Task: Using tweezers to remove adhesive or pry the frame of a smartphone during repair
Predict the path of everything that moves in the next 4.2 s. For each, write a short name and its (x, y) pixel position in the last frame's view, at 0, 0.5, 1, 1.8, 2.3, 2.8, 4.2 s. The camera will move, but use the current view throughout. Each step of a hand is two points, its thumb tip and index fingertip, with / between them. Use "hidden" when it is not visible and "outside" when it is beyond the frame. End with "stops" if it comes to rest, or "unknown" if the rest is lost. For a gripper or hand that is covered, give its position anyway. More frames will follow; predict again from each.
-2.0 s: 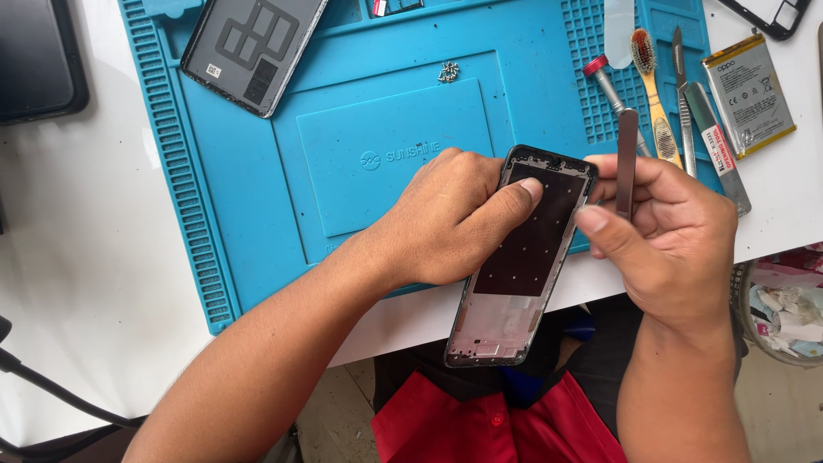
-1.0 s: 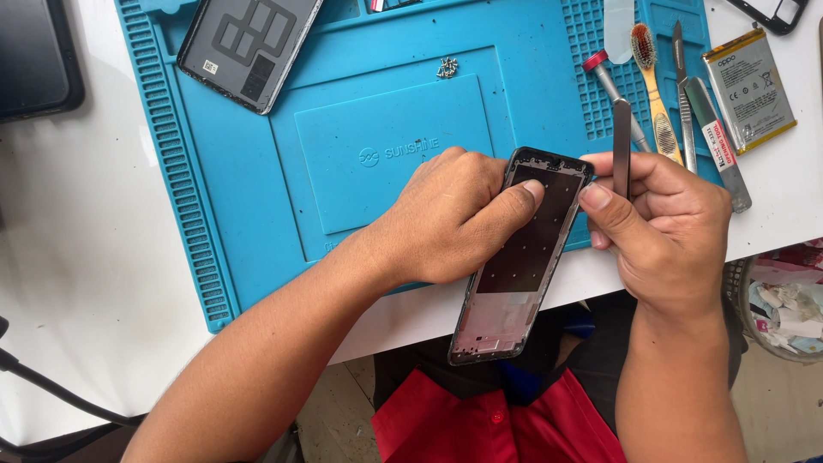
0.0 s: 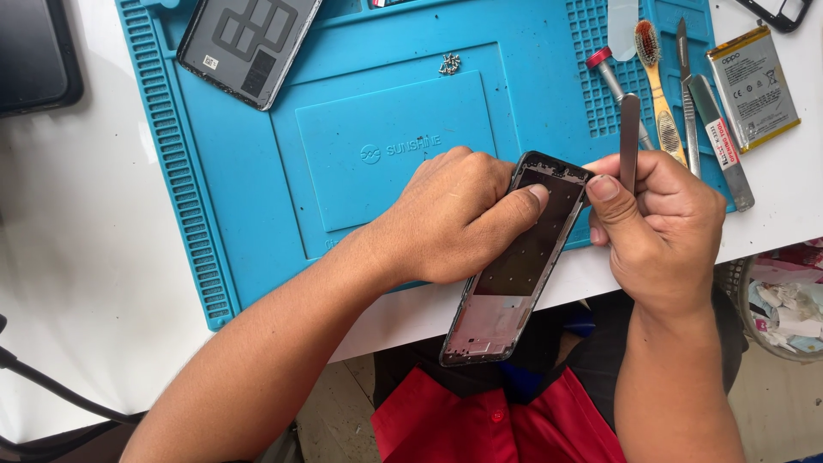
metal tweezers: (628, 162) (626, 169) (642, 149) (658, 151) (655, 162) (654, 156) (629, 172)
right hand: (592, 173)/(591, 178) (583, 192)/(591, 169) (603, 169)/(595, 179) (604, 173)/(593, 178) (587, 200)/(594, 166) (584, 181)/(592, 162) (596, 191)/(594, 205)

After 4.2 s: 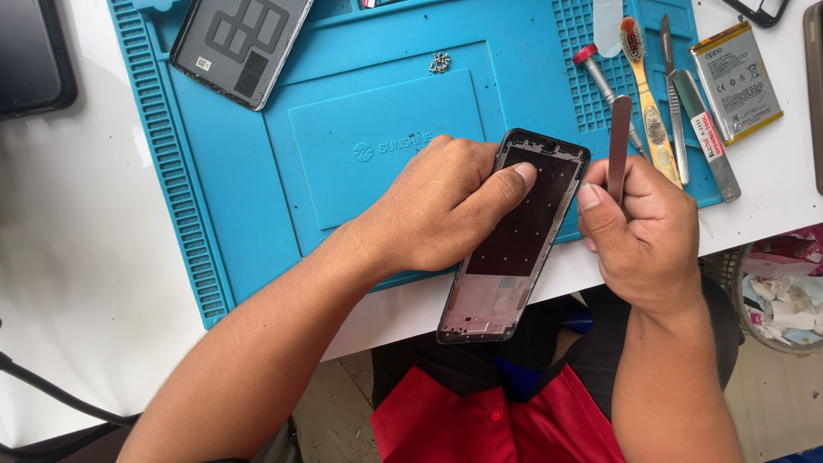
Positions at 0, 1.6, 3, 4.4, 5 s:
metal tweezers: (617, 165) (806, 295) (733, 231) stops
right hand: (586, 183)/(584, 198) outside/(808, 226) (688, 232)/(666, 187) (680, 244)/(669, 205) (686, 244)/(660, 207)

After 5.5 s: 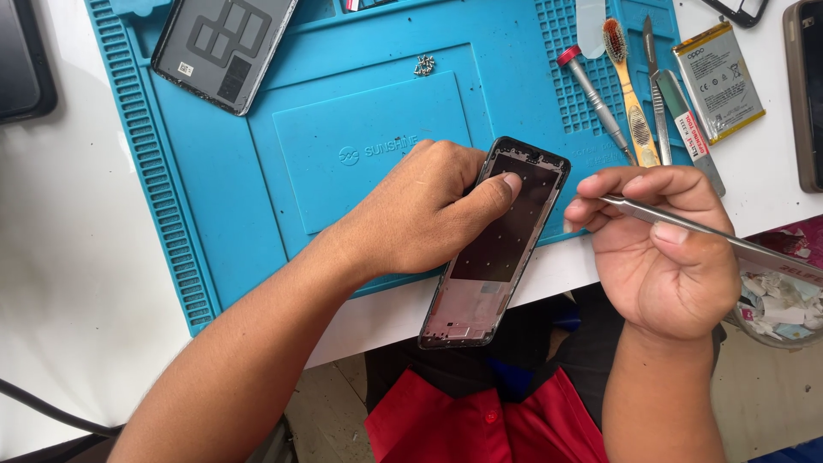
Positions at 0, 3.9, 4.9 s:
smartphone mid-frame: (495, 242) (499, 221) (497, 217)
metal tweezers: (711, 234) hidden (629, 256)
left hand: (514, 179)/(454, 214) (501, 152)/(443, 185) (491, 154)/(474, 107)

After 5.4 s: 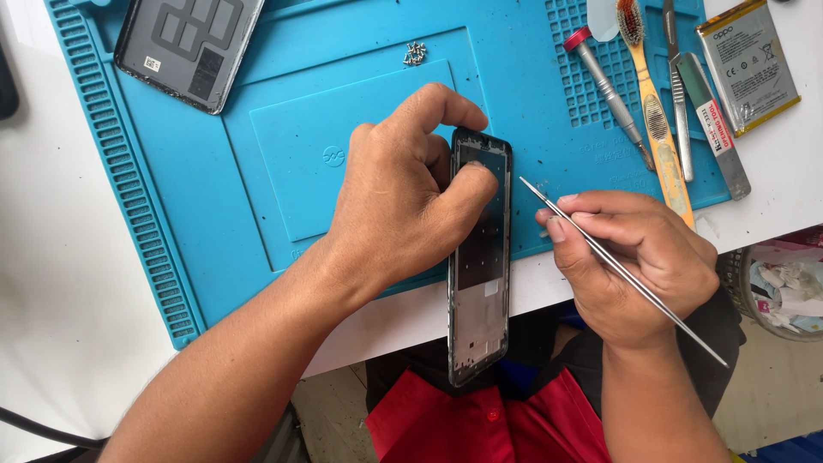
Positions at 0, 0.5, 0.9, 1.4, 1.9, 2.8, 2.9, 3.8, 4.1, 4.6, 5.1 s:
smartphone mid-frame: (481, 255) (481, 263) (482, 264) (484, 268) (465, 275) (444, 316) (447, 316) (429, 318) stops
metal tweezers: (624, 271) (610, 273) (578, 273) (581, 278) (581, 284) (598, 337) (595, 336) (572, 314) (611, 315) (613, 321) (617, 323)
left hand: (467, 175)/(479, 138) (473, 181)/(477, 153) (473, 183)/(480, 152) (474, 182)/(477, 153) (463, 174)/(481, 153) (459, 187)/(483, 205) (459, 185)/(482, 206) (451, 188)/(476, 209) (454, 190)/(481, 205) (459, 191)/(486, 205) (464, 193)/(492, 205)
right hand: (551, 212)/(576, 219) (541, 214)/(565, 227) (530, 212)/(554, 235) (533, 211)/(554, 234) (528, 223)/(551, 243) (530, 259)/(552, 285) (527, 262)/(552, 289) (521, 259)/(548, 283) (552, 263)/(581, 279) (547, 261)/(576, 281) (547, 265)/(575, 282)

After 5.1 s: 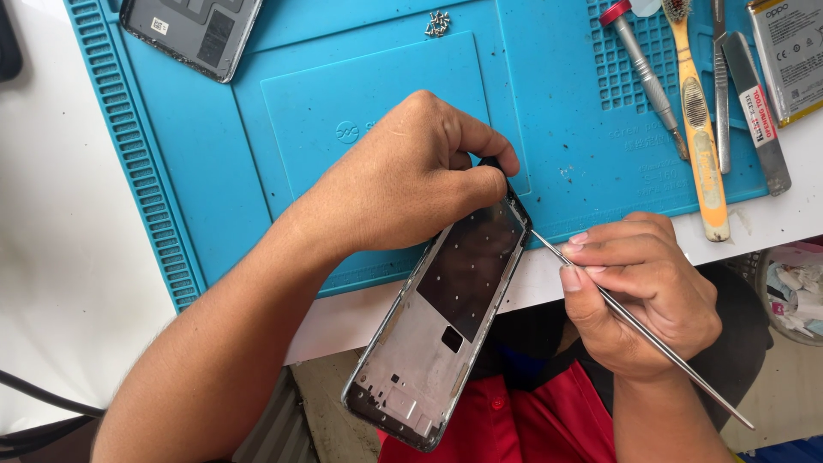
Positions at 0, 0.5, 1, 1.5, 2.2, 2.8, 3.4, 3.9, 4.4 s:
smartphone mid-frame: (441, 313) (440, 313) (440, 305) (467, 315) (469, 319) (479, 322) (477, 321) (466, 312) (465, 318)
metal tweezers: (640, 328) (640, 331) (637, 329) (642, 335) (611, 349) (590, 348) (586, 347) (602, 339) (611, 355)
left hand: (485, 184)/(513, 197) (485, 188)/(515, 198) (502, 201)/(531, 201) (506, 212)/(525, 197) (522, 225)/(536, 207) (525, 212)/(531, 202) (520, 207)/(529, 198) (508, 195)/(518, 193) (518, 213)/(524, 204)
right hand: (568, 264)/(597, 283) (565, 265)/(598, 288) (562, 261)/(591, 286) (567, 267)/(592, 288) (551, 266)/(577, 295) (541, 259)/(565, 293) (542, 253)/(563, 287) (551, 259)/(579, 285) (550, 262)/(577, 292)

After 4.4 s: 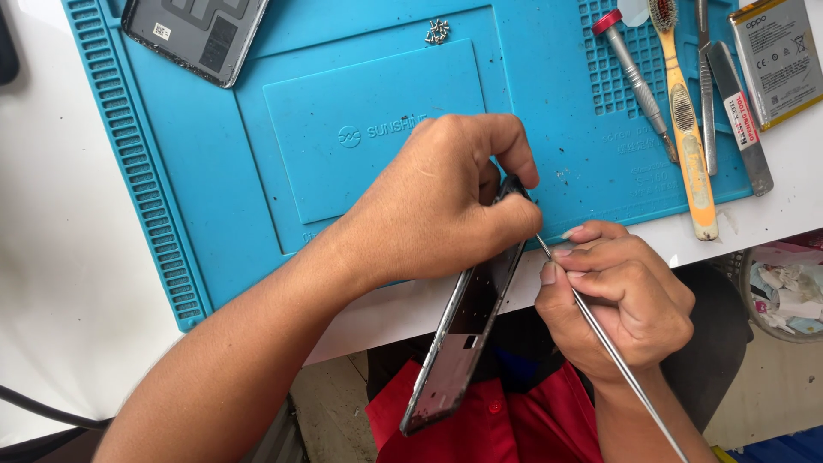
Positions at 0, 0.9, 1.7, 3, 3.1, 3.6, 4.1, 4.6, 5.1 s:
smartphone mid-frame: (468, 314) (485, 314) (472, 311) (481, 306) (482, 313) (476, 311) (474, 304) (472, 304) (480, 308)
metal tweezers: (610, 349) (596, 324) (616, 306) (717, 332) (724, 341) (723, 348) (679, 364) (724, 351) (736, 340)
left hand: (518, 211)/(524, 202) (489, 176)/(506, 195) (483, 172)/(508, 191) (554, 225)/(581, 209) (555, 228)/(577, 222) (558, 239)/(578, 240) (562, 241)/(578, 240) (562, 250)/(577, 247) (567, 256)/(580, 250)
right hand: (549, 259)/(575, 288) (546, 238)/(569, 269) (542, 238)/(577, 247) (654, 268)/(662, 233) (653, 277)/(647, 234) (651, 308)/(634, 252) (566, 295)/(581, 242) (560, 293)/(565, 267) (574, 295)/(579, 276)

